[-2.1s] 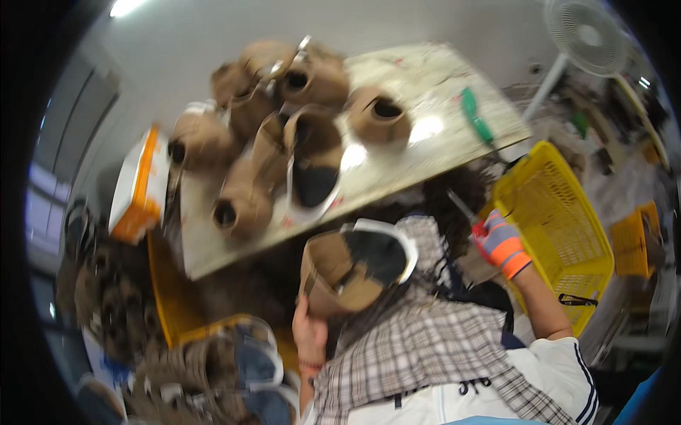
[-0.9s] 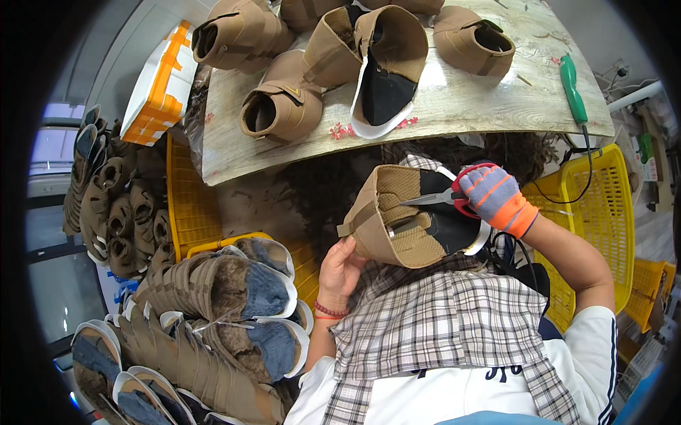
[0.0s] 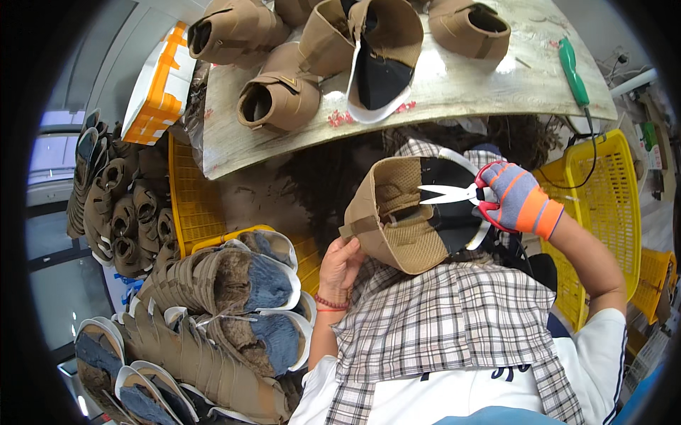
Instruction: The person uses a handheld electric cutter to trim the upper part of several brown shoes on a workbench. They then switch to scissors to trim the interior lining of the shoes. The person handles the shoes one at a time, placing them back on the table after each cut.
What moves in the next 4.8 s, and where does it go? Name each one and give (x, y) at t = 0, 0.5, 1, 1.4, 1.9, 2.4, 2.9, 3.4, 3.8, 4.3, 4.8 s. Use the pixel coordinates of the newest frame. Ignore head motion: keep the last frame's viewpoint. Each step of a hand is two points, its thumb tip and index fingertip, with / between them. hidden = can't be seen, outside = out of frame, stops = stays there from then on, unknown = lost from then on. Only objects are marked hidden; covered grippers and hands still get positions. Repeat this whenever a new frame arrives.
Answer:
red-handled scissors: (471, 193) (454, 234) (459, 224) (453, 232) (431, 222) (449, 205) (442, 220) (470, 215) (462, 223) (460, 224) (443, 228)
brown shoe upper: (415, 212) (412, 221) (412, 220) (411, 222) (409, 220) (417, 210) (398, 213) (417, 218) (419, 223) stops
left hand: (354, 239)/(367, 223) (357, 250)/(368, 235) (359, 248)/(368, 227) (358, 249)/(367, 227) (359, 247)/(368, 229) (385, 227)/(391, 211) (351, 241)/(362, 223) (362, 247)/(376, 233) (365, 249)/(376, 233) stops
right hand: (484, 207)/(483, 185) (471, 239)/(471, 221) (476, 229)/(476, 211) (472, 236)/(469, 219) (453, 225)/(448, 211) (461, 217)/(471, 209) (456, 246)/(462, 223) (482, 227)/(487, 202) (477, 235)/(481, 211) (470, 243)/(481, 217) (448, 260)/(467, 221)

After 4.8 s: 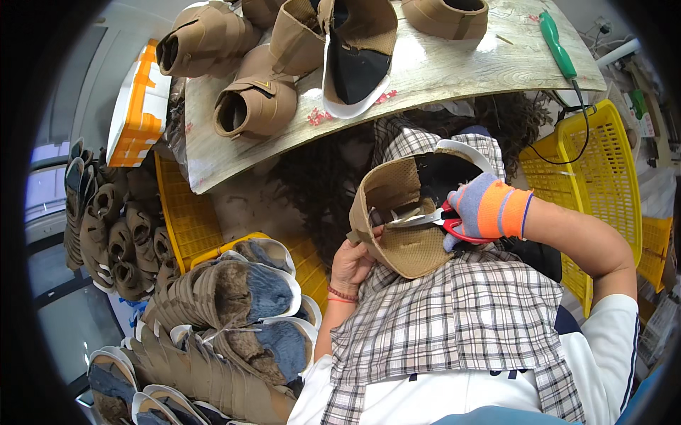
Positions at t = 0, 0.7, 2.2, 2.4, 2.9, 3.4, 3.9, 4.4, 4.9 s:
red-handled scissors: (438, 217) (442, 217) (443, 214) (451, 203) (430, 194) (432, 193) (427, 195) (458, 191) (515, 135)
brown shoe upper: (415, 212) (415, 212) (412, 214) (412, 200) (405, 211) (405, 208) (405, 210) (410, 206) (378, 206)
left hand: (363, 244)/(372, 226) (364, 246)/(374, 227) (358, 243)/(370, 226) (324, 222)/(360, 208) (323, 201)/(357, 190) (322, 201)/(361, 193) (324, 199)/(358, 190) (329, 204)/(357, 195) (374, 206)/(370, 178)
right hand: (446, 250)/(463, 208) (451, 251)/(469, 210) (452, 234)/(476, 212) (470, 221)/(481, 211) (427, 206)/(469, 214) (430, 207)/(474, 213) (421, 209)/(466, 216) (461, 212)/(479, 208) (500, 132)/(494, 134)

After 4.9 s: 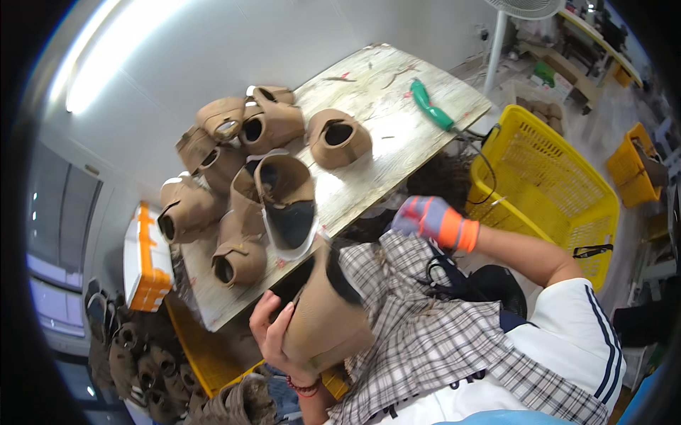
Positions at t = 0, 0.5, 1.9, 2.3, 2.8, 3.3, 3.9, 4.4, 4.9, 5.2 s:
red-handled scissors: (411, 216) (495, 192) (409, 256) (394, 273) (387, 268) (383, 266) (387, 257) (386, 258) (387, 264) (388, 254)
brown shoe upper: (322, 310) (403, 113) (389, 151) stops
brown shoe upper: (338, 138) (338, 138) (363, 286) (368, 305) (372, 297) (373, 296) (372, 294) (368, 291) stops
left hand: (313, 311)/(304, 296) (413, 137)/(430, 124) (325, 310)/(330, 303) (338, 323)/(332, 319) (337, 302)/(334, 308) (336, 302)/(334, 303) (338, 303)/(335, 306) (336, 298)/(331, 299) stops
right hand: (397, 221)/(397, 225) (477, 189)/(478, 194) (422, 260)/(417, 243) (413, 271)/(403, 259) (403, 261)/(393, 251) (397, 260)/(388, 247) (401, 251)/(395, 241) (399, 254)/(395, 241) (399, 268)/(397, 256) (395, 264)/(402, 251)

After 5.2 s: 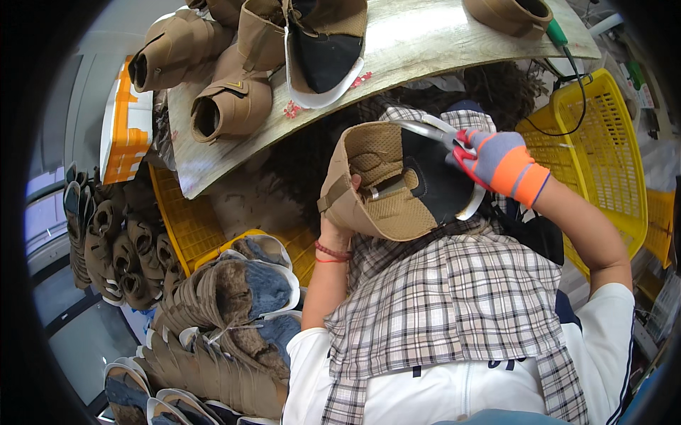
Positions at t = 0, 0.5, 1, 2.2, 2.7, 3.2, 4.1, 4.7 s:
red-handled scissors: (449, 138) (447, 215) (461, 193) (434, 192) (417, 197) (412, 201) (407, 172) (456, 171)
brown shoe upper: (400, 178) (400, 192) (401, 193) (395, 199) (391, 196) (391, 196) (390, 193) (392, 188)
left hand: (358, 179)/(349, 167) (369, 232)/(366, 218) (366, 234)/(366, 222) (363, 232)/(366, 216) (364, 232)/(369, 214) (363, 230)/(369, 214) (342, 182)/(346, 162) (344, 193)/(341, 175)
right hand: (455, 155)/(467, 142) (467, 223)/(470, 201) (476, 200)/(475, 181) (450, 205)/(456, 177) (433, 225)/(442, 182) (427, 219)/(445, 191) (395, 189)/(448, 190) (465, 193)/(479, 185)

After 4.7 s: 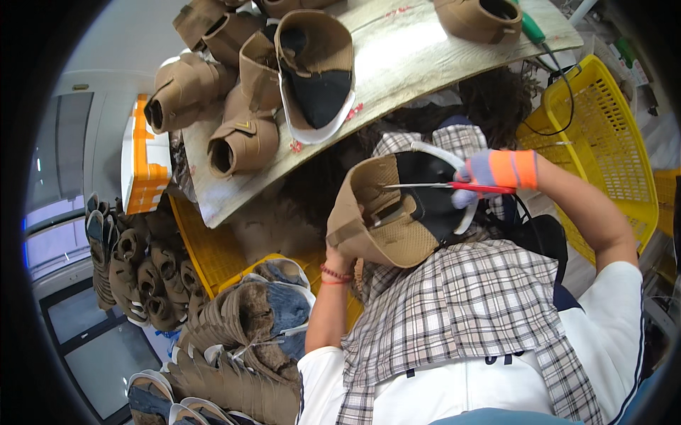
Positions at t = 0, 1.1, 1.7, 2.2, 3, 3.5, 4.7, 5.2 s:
red-handled scissors: (449, 186) (555, 163) (499, 112) (466, 80) (428, 175) (425, 177) (422, 173) (429, 175)
brown shoe upper: (396, 207) (484, 17) stops
brown shoe upper: (315, 75) (315, 75) (317, 68) (411, 118) (393, 203) (393, 204) stops
left hand: (349, 215)/(346, 199) (306, 86)/(294, 58) (311, 108)/(305, 110) (403, 210)/(412, 190) (364, 225)/(355, 210) (366, 225)/(359, 210) stops
right hand: (457, 207)/(474, 196) (550, 165)/(544, 179) (486, 115)/(489, 121) (445, 116)/(434, 98) (449, 180)/(443, 160) (444, 179)/(438, 163) (439, 175)/(436, 160) (451, 176)/(443, 163)

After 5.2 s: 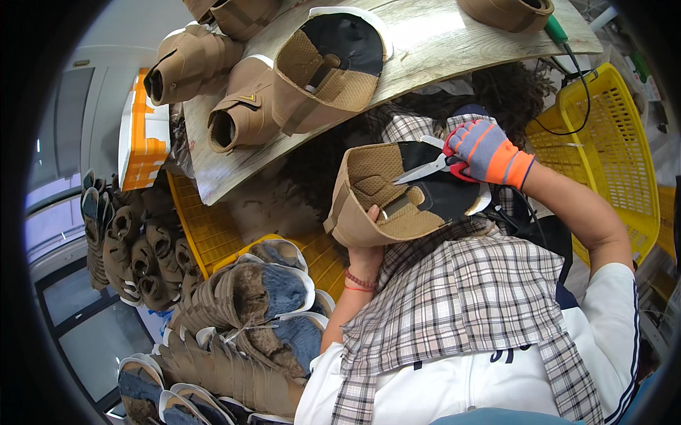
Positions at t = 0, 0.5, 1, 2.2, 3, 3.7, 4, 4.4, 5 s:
red-handled scissors: (441, 163) (443, 151) (447, 214) (448, 213) (437, 196) (432, 183) (440, 192) (434, 198) (415, 209)
brown shoe upper: (404, 192) (394, 190) (398, 209) (401, 202) (399, 196) (398, 203) stops
left hand: (372, 212)/(367, 195) (365, 206)/(361, 192) (373, 243)/(365, 227) (374, 241)/(370, 225) stops
right hand: (463, 165)/(456, 151) (461, 158)/(456, 143) (471, 217)/(466, 198) (468, 214)/(463, 199) (458, 198)/(452, 181) (449, 196)/(452, 169) (459, 207)/(456, 174) (450, 212)/(459, 184) (424, 232)/(443, 199)

